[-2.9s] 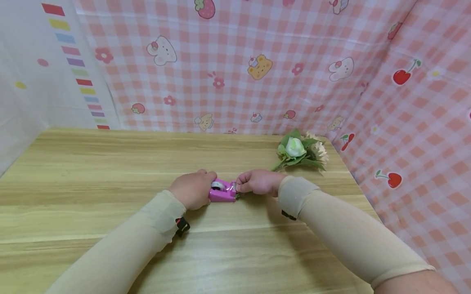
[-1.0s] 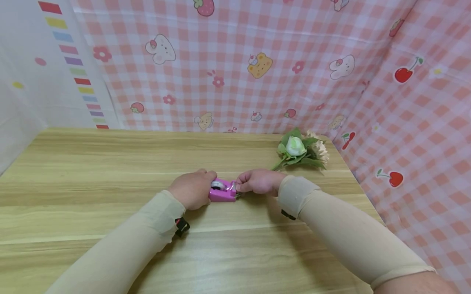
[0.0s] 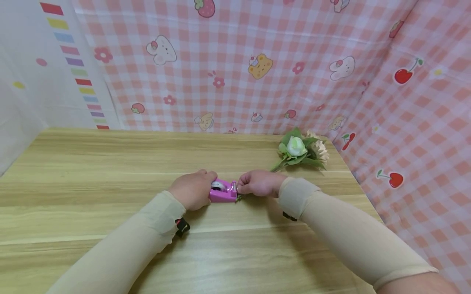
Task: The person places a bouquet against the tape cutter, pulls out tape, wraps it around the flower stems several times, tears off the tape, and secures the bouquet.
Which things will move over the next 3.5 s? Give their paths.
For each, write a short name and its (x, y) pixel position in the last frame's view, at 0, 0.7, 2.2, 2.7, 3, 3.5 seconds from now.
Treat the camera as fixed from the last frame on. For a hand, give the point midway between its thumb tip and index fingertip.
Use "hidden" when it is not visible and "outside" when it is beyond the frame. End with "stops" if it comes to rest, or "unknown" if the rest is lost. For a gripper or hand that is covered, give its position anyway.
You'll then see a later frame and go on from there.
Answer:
artificial flower bouquet: (294, 154) (296, 154) (274, 154) (262, 155) (257, 155) hidden
right hand: (238, 190) (238, 191) (247, 213) (252, 219) (253, 221) unknown

